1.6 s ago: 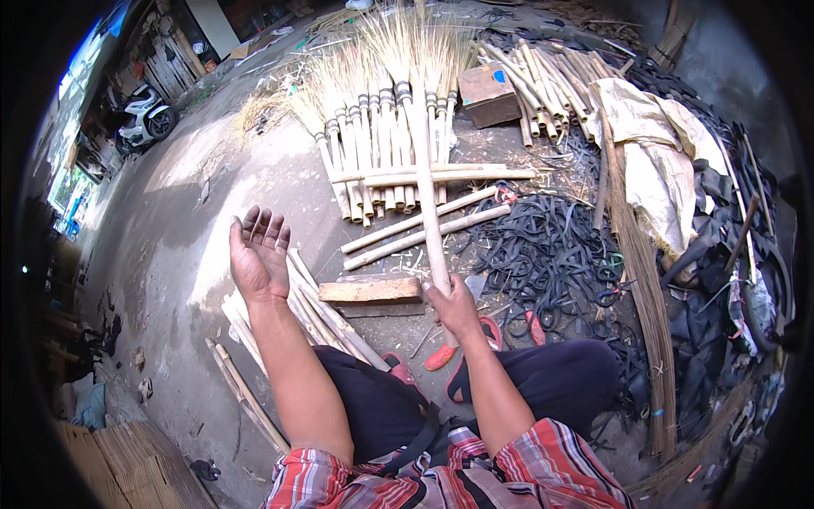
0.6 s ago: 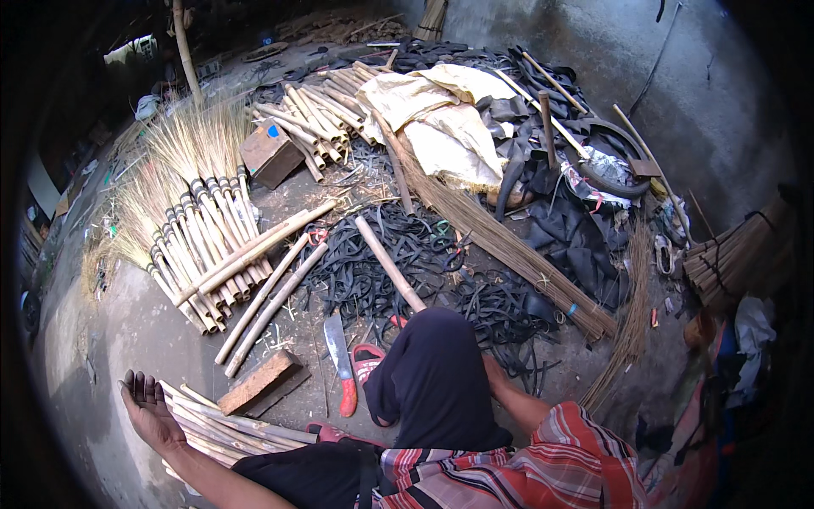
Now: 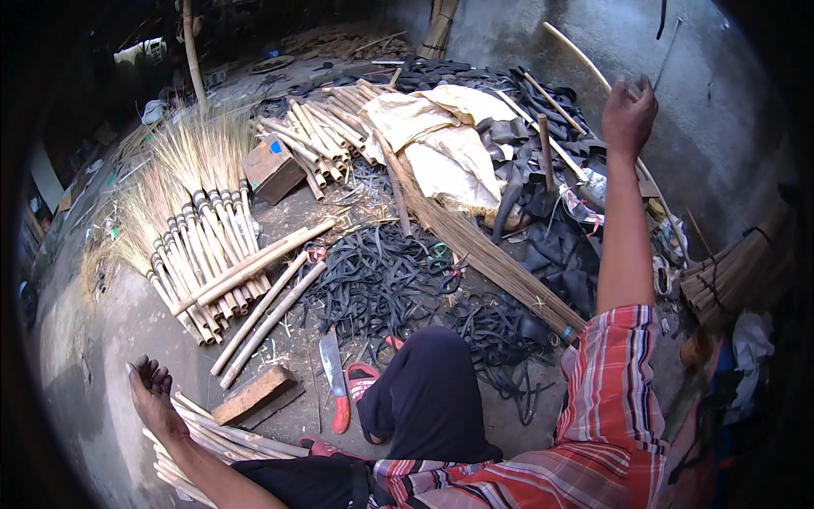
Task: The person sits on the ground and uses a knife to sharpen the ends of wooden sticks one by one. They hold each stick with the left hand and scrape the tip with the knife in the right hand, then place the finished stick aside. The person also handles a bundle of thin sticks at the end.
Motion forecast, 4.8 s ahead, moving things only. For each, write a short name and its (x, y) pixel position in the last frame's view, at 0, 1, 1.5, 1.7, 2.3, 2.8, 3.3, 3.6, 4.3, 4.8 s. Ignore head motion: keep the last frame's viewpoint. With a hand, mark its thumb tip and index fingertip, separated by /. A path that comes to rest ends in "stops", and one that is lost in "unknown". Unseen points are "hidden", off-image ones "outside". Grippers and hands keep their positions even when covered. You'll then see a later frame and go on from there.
pale bamboo stick: (258, 312) (258, 312) (258, 312) (261, 312) (189, 339) (190, 441) (200, 462) (195, 473) hidden hidden
pale bamboo stick: (271, 323) (271, 323) (271, 323) (271, 323) (271, 323) (271, 323) (271, 323) (271, 323) (262, 329) (183, 396)
left hand: (129, 366)/(144, 357) (191, 328)/(198, 336) (228, 368)/(219, 359) (231, 378)/(221, 370) (146, 392)/(161, 397) (115, 491)/(122, 464) (241, 460)/(239, 462) (236, 498)/(227, 500) (216, 469)/(216, 470) (92, 409)/(106, 409)
right hand: (616, 78)/(643, 78) (326, 412)/(343, 412) (339, 416)/(354, 401) (342, 421)/(355, 403) (334, 407)/(347, 382) (297, 417)/(296, 402) (278, 425)/(282, 418) (288, 346)/(294, 339) (273, 332)/(261, 322) (287, 371)/(300, 344)

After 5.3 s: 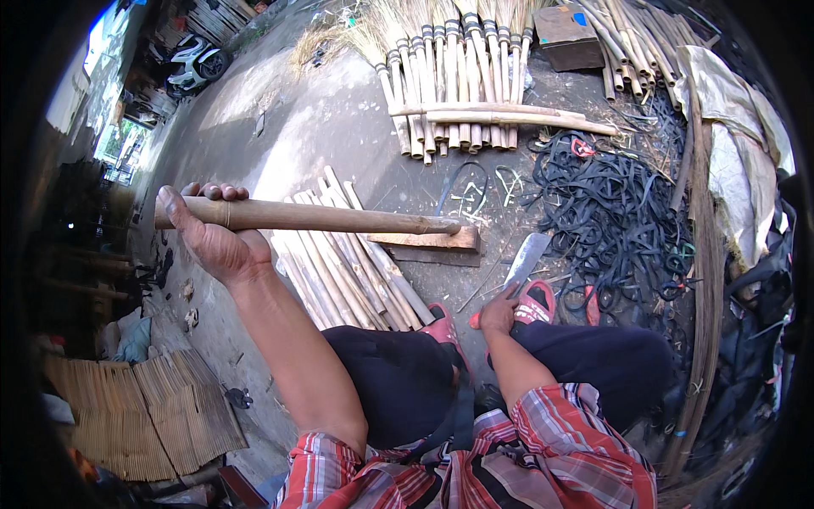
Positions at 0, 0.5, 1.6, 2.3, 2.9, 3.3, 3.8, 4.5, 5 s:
pale bamboo stick: (312, 218) (298, 227) (277, 195) (270, 204) (272, 204) (271, 203) (268, 203) (278, 205) (276, 205)
large knife with red handle: (514, 280) (508, 254) (424, 215) (429, 241) (433, 241) (427, 237) (426, 233) (417, 216) (427, 233)
left hand: (159, 196)/(191, 189) (144, 232)/(183, 193) (176, 156)/(215, 136) (174, 167)/(217, 143) (172, 164)/(219, 141) (169, 168)/(216, 142) (166, 175)/(214, 145) (164, 185)/(212, 155) (163, 189)/(213, 156)
right hand: (497, 304)/(521, 283) (487, 268)/(494, 268) (432, 273)/(446, 271) (442, 274)/(459, 276) (436, 273)/(447, 283) (436, 270)/(451, 276) (429, 268)/(440, 278) (425, 268)/(436, 261) (435, 271)/(450, 275)

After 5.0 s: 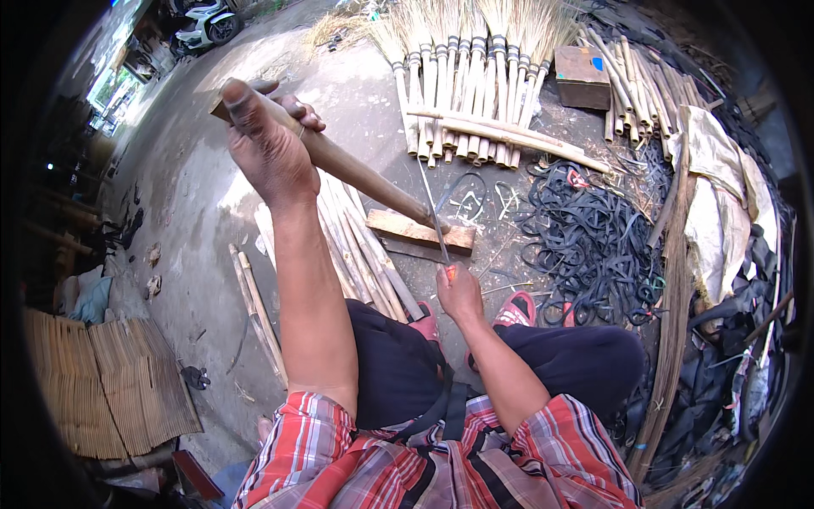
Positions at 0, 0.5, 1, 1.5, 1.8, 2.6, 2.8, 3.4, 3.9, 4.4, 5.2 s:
pale bamboo stick: (337, 162) (341, 163) (343, 167) (324, 188) (318, 196) (329, 190) (328, 198) (329, 203) (330, 205) (347, 154) (312, 261)
large knife with red handle: (439, 229) (440, 226) (449, 236) (389, 219) (395, 217) (407, 220) (428, 226) (449, 231) (417, 223) (466, 254) (470, 246)
left hand: (235, 97)/(275, 93) (229, 100)/(270, 90) (228, 108)/(272, 92) (166, 148)/(213, 133) (158, 178)/(202, 154) (159, 164)/(208, 143) (157, 176)/(199, 154) (163, 168)/(200, 168) (163, 160)/(199, 170) (404, 181)/(390, 165) (325, 281)/(309, 283)
right hand: (440, 267)/(451, 273) (439, 262)/(450, 267) (445, 276)/(451, 283) (409, 260)/(418, 263) (413, 254)/(422, 260) (426, 259)/(434, 263) (432, 262)/(441, 270) (437, 260)/(447, 267) (435, 262)/(444, 269) (466, 282)/(474, 284) (469, 282)/(475, 286)

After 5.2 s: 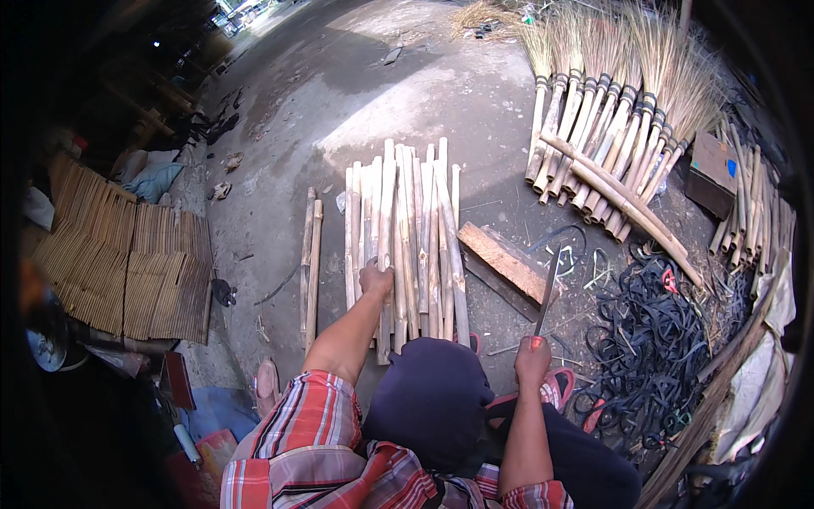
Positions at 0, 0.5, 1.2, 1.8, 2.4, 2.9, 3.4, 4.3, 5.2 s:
pale bamboo stick: (385, 242) (401, 219) hidden hidden hidden hidden hidden hidden hidden
pale bamboo stick: (616, 183) (616, 183) (623, 197) (612, 192) (628, 153) (507, 183) (527, 252) (502, 241) (513, 245)
large knife with red handle: (546, 303) (542, 303) (527, 316) (552, 303) (628, 337) (569, 296) (527, 265) (535, 272) (543, 283)
left hand: (390, 267)/(373, 261) (425, 226)/(412, 216) (546, 158)/(556, 139) (547, 219)/(535, 232) (636, 224)/(623, 202) (467, 77)/(453, 69) (246, 88)/(304, 77) (222, 119)/(295, 90) (221, 110)/(300, 74)
right hand: (527, 338)/(530, 343) (523, 337)/(524, 345) (509, 338)/(508, 352) (530, 332)/(524, 342) (601, 347)/(591, 353) (546, 324)/(543, 335) (512, 305)/(517, 313) (519, 311)/(523, 318) (520, 312)/(523, 321)

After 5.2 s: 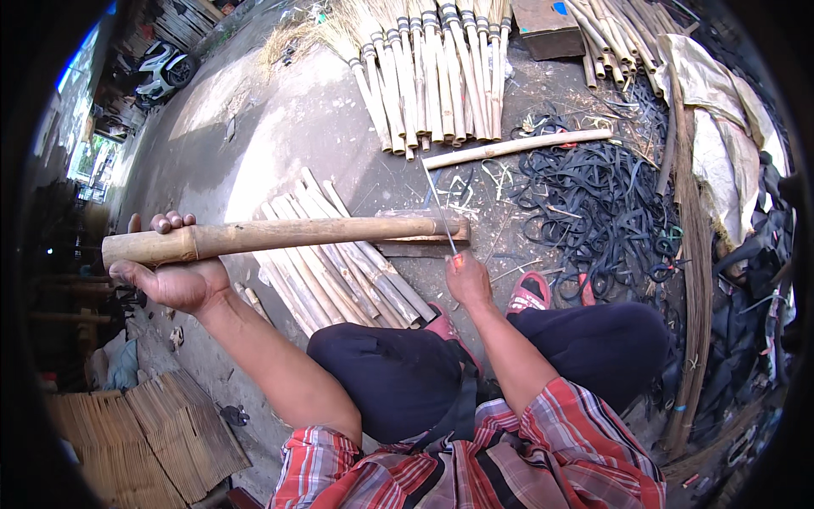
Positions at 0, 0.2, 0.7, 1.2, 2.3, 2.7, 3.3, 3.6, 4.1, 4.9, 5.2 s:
pale bamboo stick: (290, 233) (292, 238) (282, 239) (282, 237) (279, 232) (276, 227) (278, 212) (313, 274) hidden hidden hidden
pale bamboo stick: (518, 145) (518, 145) (518, 145) (518, 145) (518, 145) (518, 145) (518, 145) (518, 145) (518, 145) (528, 158) (572, 156)
large knife with red handle: (444, 223) (415, 225) (432, 224) (409, 228) (412, 225) (418, 229) (457, 239) (460, 241) (471, 244) (524, 219) (520, 181)
left hand: (112, 281)/(141, 220) (112, 289)/(140, 230) (109, 298)/(134, 231) (109, 299)/(149, 229) (111, 295)/(152, 222) (124, 280)/(159, 206) (242, 174)/(254, 183) (319, 267)/(302, 267) (373, 189)/(363, 179) (441, 213)/(425, 210) (436, 256)/(421, 219)
right hand: (442, 259)/(452, 264) (438, 263)/(447, 265) (440, 265)/(449, 268) (428, 268)/(440, 269) (437, 269)/(445, 270) (442, 272)/(449, 271) (464, 276)/(472, 281) (472, 278)/(480, 283) (467, 282)/(471, 294) (510, 238)/(504, 254) (499, 225)/(507, 245)

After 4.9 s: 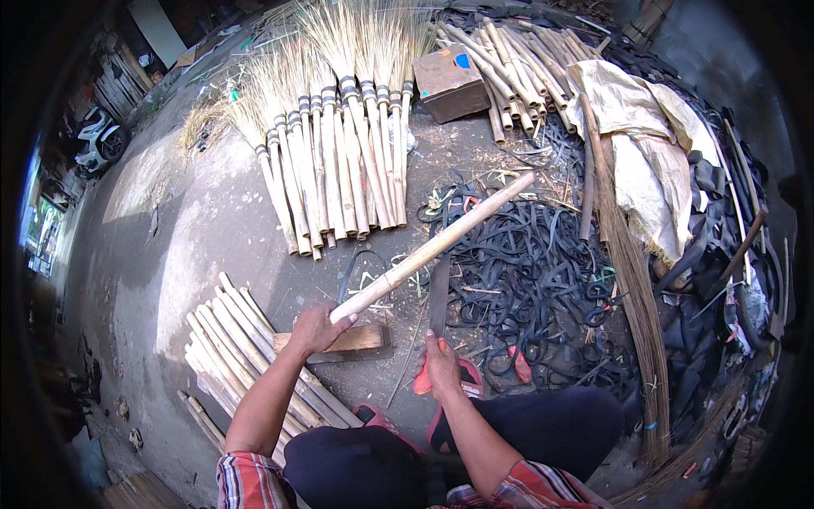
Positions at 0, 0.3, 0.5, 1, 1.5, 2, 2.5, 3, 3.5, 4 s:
pale bamboo stick: (432, 248) (474, 245) (351, 264) (187, 427) (214, 434) outside outside outside (228, 486) (197, 507)
large knife with red handle: (438, 312) (421, 288) (386, 338) (377, 320) (356, 331) (239, 392) (307, 354) (278, 361) (306, 355) (351, 354)
left hand: (352, 322)/(337, 318) (350, 375)/(330, 336) (377, 343)/(330, 257) (84, 381)/(105, 360) (73, 413)/(75, 366) unknown
right hand: (426, 335)/(423, 351) (405, 341)/(419, 352) (376, 359)/(397, 356) (381, 366)/(393, 367) (361, 370)/(374, 369) (303, 424)/(315, 413) (317, 396)/(330, 392) (317, 405)/(328, 395) (330, 394)/(344, 389) (355, 389)/(366, 386)

